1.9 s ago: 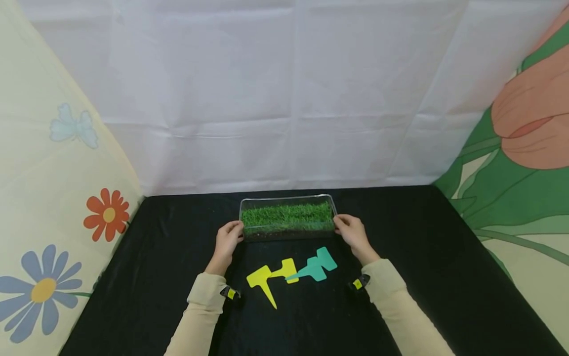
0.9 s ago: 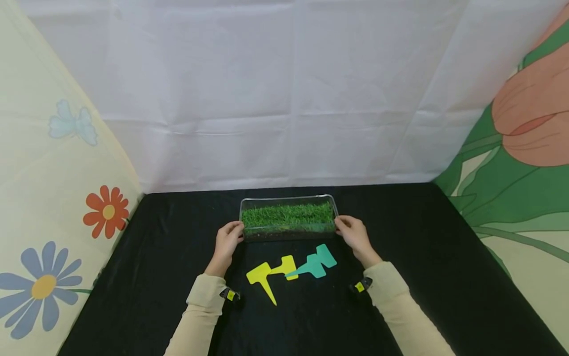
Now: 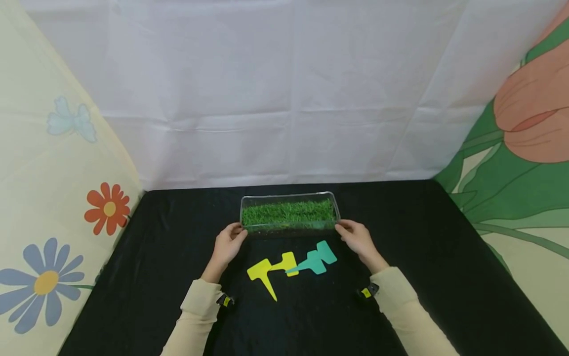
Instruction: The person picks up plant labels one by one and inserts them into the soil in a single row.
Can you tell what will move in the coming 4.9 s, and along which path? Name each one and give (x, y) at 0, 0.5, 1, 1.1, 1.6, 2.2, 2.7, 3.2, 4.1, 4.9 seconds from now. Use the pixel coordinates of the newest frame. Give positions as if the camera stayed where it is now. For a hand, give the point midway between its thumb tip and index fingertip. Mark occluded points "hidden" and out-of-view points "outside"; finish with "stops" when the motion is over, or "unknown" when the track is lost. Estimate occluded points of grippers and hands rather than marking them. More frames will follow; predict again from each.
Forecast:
left hand: (255, 228) (254, 240) (253, 249) (253, 250) (254, 251) (251, 250) (252, 249) (256, 250) (255, 253) unknown
right hand: (350, 223) (349, 240) (349, 253) (349, 255) (347, 261) (345, 263) (346, 263) (345, 263) (343, 259) (339, 248)

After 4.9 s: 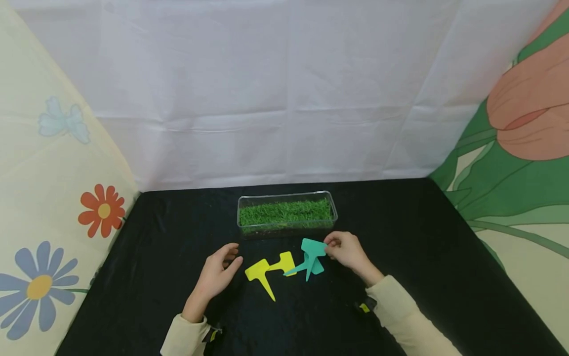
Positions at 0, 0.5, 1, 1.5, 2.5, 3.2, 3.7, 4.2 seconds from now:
teal T-shaped plant label: (312, 251) (310, 242) (304, 232) (295, 231) (290, 228) (288, 229) (285, 228) (278, 220)
right hand: (336, 247) (333, 239) (328, 229) (318, 230) (308, 230) (307, 231) (309, 233) (321, 243)

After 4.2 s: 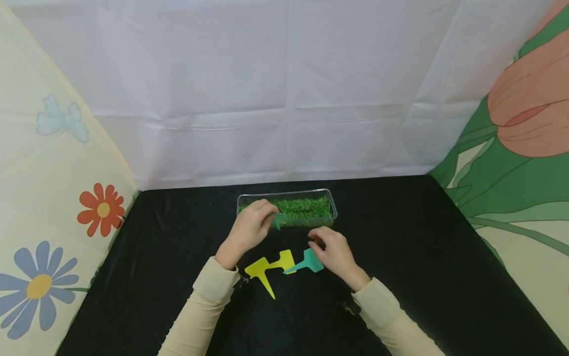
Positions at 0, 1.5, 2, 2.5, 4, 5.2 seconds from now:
teal T-shaped plant label: (277, 219) (253, 203) (250, 205) (250, 206) (254, 205) (255, 204)
left hand: (287, 215) (262, 199) (261, 201) (261, 202) (266, 199) (265, 199)
right hand: (321, 241) (334, 247) stops

